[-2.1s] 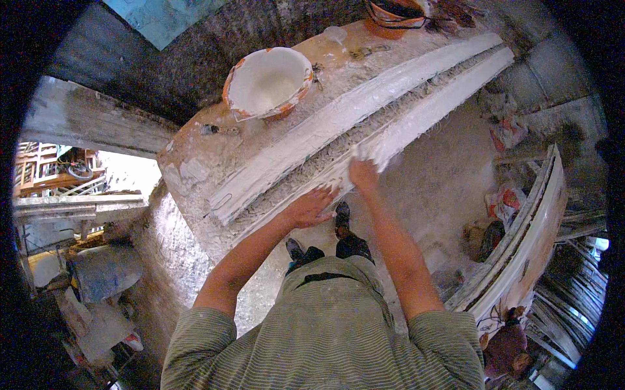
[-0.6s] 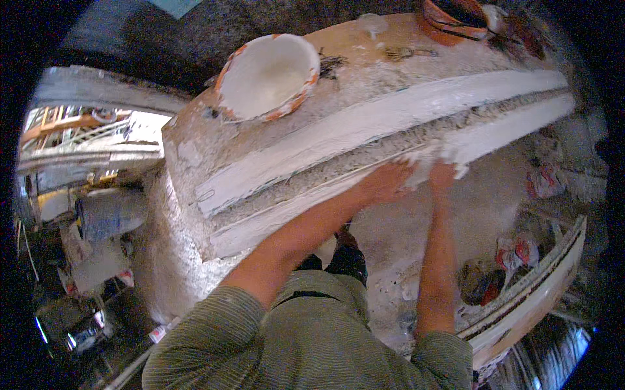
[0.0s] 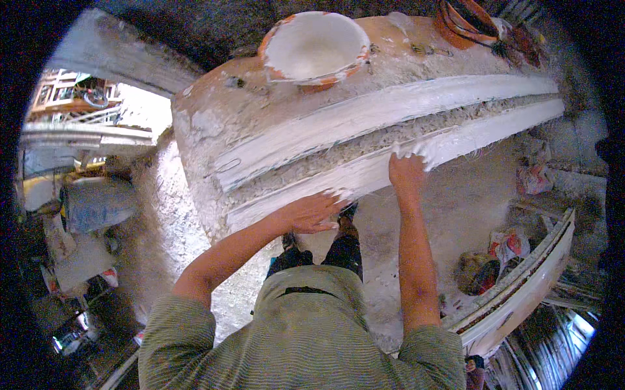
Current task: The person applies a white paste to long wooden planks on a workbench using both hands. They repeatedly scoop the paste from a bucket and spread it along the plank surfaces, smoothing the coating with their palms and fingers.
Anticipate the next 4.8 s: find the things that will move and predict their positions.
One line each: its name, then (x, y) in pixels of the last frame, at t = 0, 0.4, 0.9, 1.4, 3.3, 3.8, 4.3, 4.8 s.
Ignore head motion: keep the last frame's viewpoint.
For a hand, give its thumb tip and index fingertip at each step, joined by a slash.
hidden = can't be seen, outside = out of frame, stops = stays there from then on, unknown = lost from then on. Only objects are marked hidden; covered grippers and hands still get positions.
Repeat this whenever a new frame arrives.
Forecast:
left hand: (336, 229)/(349, 201) (291, 231)/(289, 201) (338, 214)/(339, 183) (301, 234)/(307, 206) (244, 242)/(255, 229) (280, 226)/(294, 213) (278, 224)/(289, 203) (273, 234)/(286, 220)
right hand: (391, 156)/(407, 156) (394, 142)/(403, 136) (439, 149)/(449, 146) (374, 166)/(383, 170) (285, 228)/(297, 219) (328, 198)/(343, 187) (295, 214)/(322, 205) (312, 211)/(325, 209)

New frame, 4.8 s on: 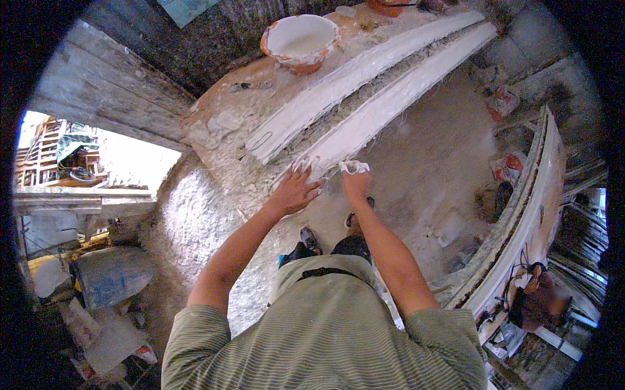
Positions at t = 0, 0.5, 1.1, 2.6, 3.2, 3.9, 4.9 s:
left hand: (318, 193)/(325, 178) (335, 170)/(340, 154) (337, 170)/(341, 153) (359, 151)/(359, 138) (393, 118)/(394, 105) (318, 194)/(319, 176) (404, 111)/(403, 97)
right hand: (342, 168)/(351, 164) (356, 135)/(364, 125) (350, 160)/(356, 147) (379, 127)/(384, 122) (413, 91)/(416, 92) (326, 170)/(332, 147) (427, 85)/(434, 80)

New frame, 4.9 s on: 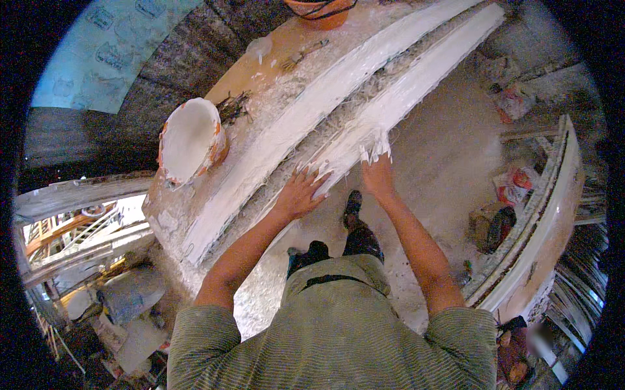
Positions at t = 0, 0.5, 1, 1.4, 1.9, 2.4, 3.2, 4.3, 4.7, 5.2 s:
left hand: (325, 196)/(328, 173) (279, 245)/(275, 221) (259, 266)/(251, 242) (246, 274)/(233, 253) (239, 284)/(235, 262) (273, 248)/(271, 222) (282, 248)/(282, 223) (286, 238)/(290, 220) (358, 167)/(361, 147) (365, 158)/(364, 142)
right hand: (359, 155)/(376, 137) (300, 221)/(314, 200) (274, 244)/(287, 224) (270, 242)/(282, 220) (245, 256)/(260, 246) (310, 176)/(325, 164) (300, 205)/(318, 185) (295, 212)/(309, 207) (375, 127)/(382, 130) (375, 137)/(384, 123)

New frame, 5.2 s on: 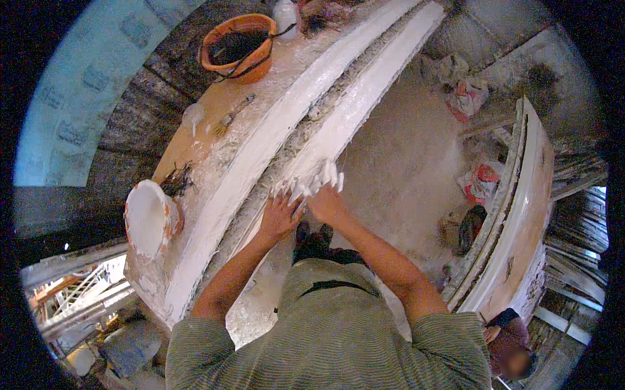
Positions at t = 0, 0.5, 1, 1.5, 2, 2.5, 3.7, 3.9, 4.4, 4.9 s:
left hand: (303, 210)/(301, 193) (349, 144)/(348, 127) (359, 139)/(357, 124) (361, 127)/(358, 114) (389, 82)/(385, 72) (391, 88)/(383, 82) (415, 46)/(410, 39) (413, 58)/(408, 52) (427, 31)/(424, 26) (423, 40)/(418, 35)
right hand: (311, 187)/(319, 169) (368, 106)/(368, 103) (362, 124)/(367, 115) (378, 90)/(378, 86) (395, 63)/(396, 66) (385, 80)/(386, 79) (419, 35)/(419, 36) (410, 51)/(409, 47) (427, 28)/(428, 29) (419, 37)/(417, 35)

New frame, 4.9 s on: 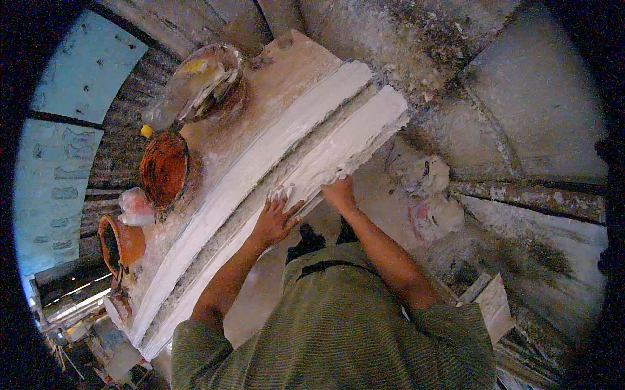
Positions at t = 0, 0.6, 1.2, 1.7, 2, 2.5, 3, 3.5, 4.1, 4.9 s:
left hand: (299, 219)/(302, 200) (324, 185)/(331, 170) (299, 190)/(302, 172) (306, 211)/(310, 194) (317, 204)/(324, 187) (307, 195)/(309, 175) (304, 201)/(306, 181) (319, 206)/(323, 188) (346, 168)/(351, 151) (325, 185)/(324, 163)
right hand: (320, 188)/(329, 172) (350, 158)/(357, 151) (335, 181)/(346, 158) (354, 160)/(365, 149) (363, 142)/(377, 132) (336, 187)/(346, 172) (374, 158)/(383, 149) (340, 167)/(357, 162) (371, 128)/(379, 125) (354, 180)/(365, 156)

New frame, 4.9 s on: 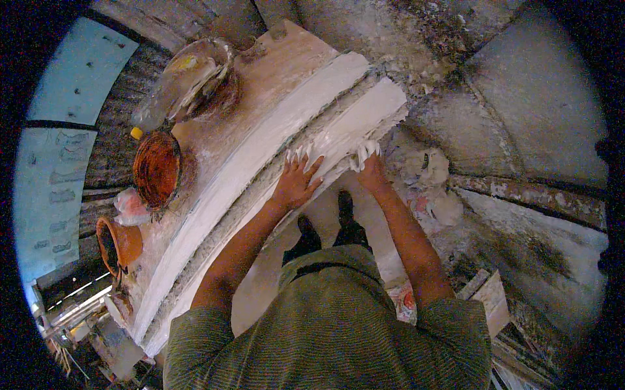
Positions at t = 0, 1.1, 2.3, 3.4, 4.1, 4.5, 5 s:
left hand: (321, 177)/(321, 156) (348, 156)/(355, 140) (365, 139)/(366, 124) (307, 192)/(304, 167) (254, 239)/(242, 220) (250, 238)/(231, 227) (212, 290)/(201, 288)
right hand: (351, 171)/(363, 147) (377, 104)/(395, 92) (370, 133)/(380, 133) (356, 111)/(371, 112) (272, 221)/(287, 200) (275, 234)/(250, 218) (241, 265)/(232, 255)

